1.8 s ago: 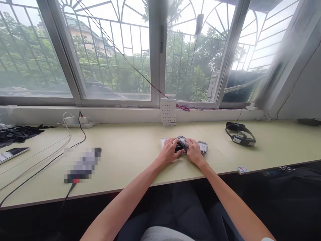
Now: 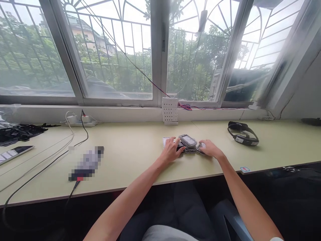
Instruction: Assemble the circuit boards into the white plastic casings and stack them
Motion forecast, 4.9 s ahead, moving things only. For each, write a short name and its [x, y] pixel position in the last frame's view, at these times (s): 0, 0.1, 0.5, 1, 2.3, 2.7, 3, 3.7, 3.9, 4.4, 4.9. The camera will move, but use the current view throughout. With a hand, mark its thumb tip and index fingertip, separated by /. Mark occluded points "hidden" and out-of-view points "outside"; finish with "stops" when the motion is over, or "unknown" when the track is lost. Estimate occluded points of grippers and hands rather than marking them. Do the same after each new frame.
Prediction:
grey circuit board: [188, 140] [188, 140] [188, 140] [188, 140] [188, 140] [188, 140] [188, 140] [169, 132] [168, 132] [168, 133] [159, 133]
grey circuit board: hidden hidden [201, 146] [201, 146] [203, 144] [205, 142] [198, 141] [196, 142] [196, 142] [197, 142] [197, 138]
left hand: [184, 147]/[182, 141] [184, 147]/[182, 141] [184, 147]/[182, 142] [184, 148]/[182, 143] [185, 148]/[182, 144] [184, 147]/[182, 143] [183, 145]/[181, 143] [171, 132]/[172, 133] [167, 130]/[168, 130] [168, 136]/[164, 136] [161, 136]/[158, 136]

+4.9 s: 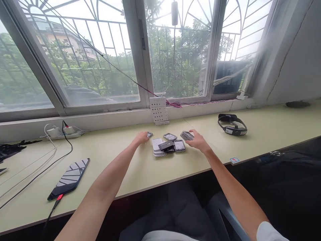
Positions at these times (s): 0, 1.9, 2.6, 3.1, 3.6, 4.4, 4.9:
grey circuit board: [149, 135] [173, 132] [179, 135] [180, 139] [180, 138] [181, 135] [181, 135]
grey circuit board: [187, 136] [178, 141] [178, 141] hidden hidden hidden hidden
grey circuit board: [170, 137] [173, 135] [179, 138] hidden hidden hidden hidden
left hand: [152, 138]/[148, 139] [179, 131]/[176, 130] [187, 133]/[181, 132] [190, 137]/[183, 137] unknown
right hand: [187, 141]/[189, 132] [178, 149]/[181, 137] [174, 148]/[186, 132] [176, 148]/[191, 130] [175, 147]/[186, 131] [177, 135]/[181, 132] [177, 137]/[181, 133]

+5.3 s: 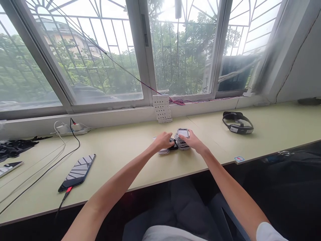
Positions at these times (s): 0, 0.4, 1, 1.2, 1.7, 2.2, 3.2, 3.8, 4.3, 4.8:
grey circuit board: [184, 133] [183, 133] [183, 133] [183, 133] [182, 133] [181, 134] [173, 131] [167, 130] [167, 128] [166, 128]
stack of grey circuit boards: [183, 143] [183, 142] [183, 142] [182, 143] [182, 142] [180, 143] [172, 138] [165, 137] [166, 135] [165, 133]
stack of white plastic casings: [163, 149] [163, 149] [161, 145] [161, 145] [162, 146] [162, 148] [162, 152] [168, 153] [176, 147] [177, 144]
stack of black batteries: [173, 145] [172, 145] [172, 144] [172, 144] [172, 144] [170, 145] [167, 145] [166, 144] [169, 142] [168, 140]
left hand: [173, 142]/[171, 140] [174, 138]/[170, 139] [160, 142]/[156, 144] [161, 146]/[159, 145] [162, 145]/[158, 141] [162, 145]/[160, 143] [163, 160]/[162, 151] [169, 158]/[166, 156] [179, 152]/[176, 151] [178, 147]/[177, 147]
right hand: [179, 134]/[184, 131] [179, 135]/[184, 131] [180, 135]/[182, 134] [180, 135]/[181, 134] [179, 136]/[181, 135] [179, 136]/[181, 136] [175, 133]/[174, 133] [171, 132]/[168, 132] [175, 123]/[173, 129] [174, 125]/[175, 124]

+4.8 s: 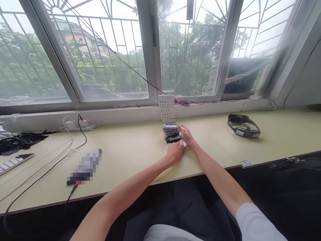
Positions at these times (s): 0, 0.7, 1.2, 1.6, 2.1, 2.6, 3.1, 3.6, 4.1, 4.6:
grey circuit board: [171, 127] [170, 126] [172, 127] [172, 125] [164, 131] [162, 131] [159, 130] stops
stack of white plastic casings: [182, 144] [173, 146] stops
left hand: [182, 147]/[181, 147] [164, 127]/[163, 126] [160, 133]/[161, 134] [159, 130]/[162, 135] [158, 129]/[161, 134] [154, 130]/[156, 132] [152, 129]/[153, 132] stops
right hand: [178, 125]/[179, 124] [176, 131]/[173, 126] [180, 129]/[176, 127] [179, 126]/[178, 124] [171, 132]/[168, 129] [171, 134]/[168, 127] [170, 137]/[170, 135] [172, 141]/[170, 136] [173, 139]/[170, 135] [175, 135]/[171, 135]

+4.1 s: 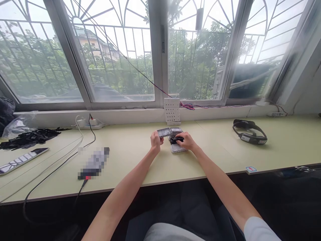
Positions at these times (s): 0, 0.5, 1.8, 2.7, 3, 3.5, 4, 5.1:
grey circuit board: [164, 133] [164, 133] [169, 134] [170, 135] [171, 136] [171, 138] stops
flat black battery: [178, 139] [177, 137] [179, 131] [186, 128] [188, 130] [189, 132] hidden [183, 130]
left hand: [157, 130]/[158, 134] [157, 130]/[159, 133] [163, 131]/[165, 132] [164, 132]/[166, 134] [165, 132]/[166, 134] [166, 133]/[167, 135] [168, 136]/[170, 137] [168, 136]/[169, 138]
right hand: [177, 141]/[175, 138] [179, 137]/[175, 137] [181, 132]/[179, 132] [185, 127]/[187, 129] [187, 127]/[189, 128] [187, 126]/[189, 129] unknown

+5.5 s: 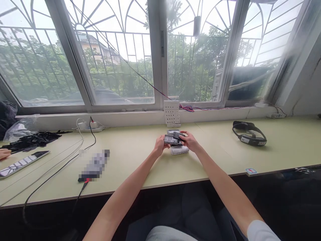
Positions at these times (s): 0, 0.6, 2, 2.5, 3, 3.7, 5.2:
left hand: [166, 135]/[167, 137] [170, 136]/[168, 136] [172, 137]/[169, 137] [172, 137]/[168, 137] [171, 137]/[168, 136] [173, 137]/[169, 137] [174, 138]/[170, 136]

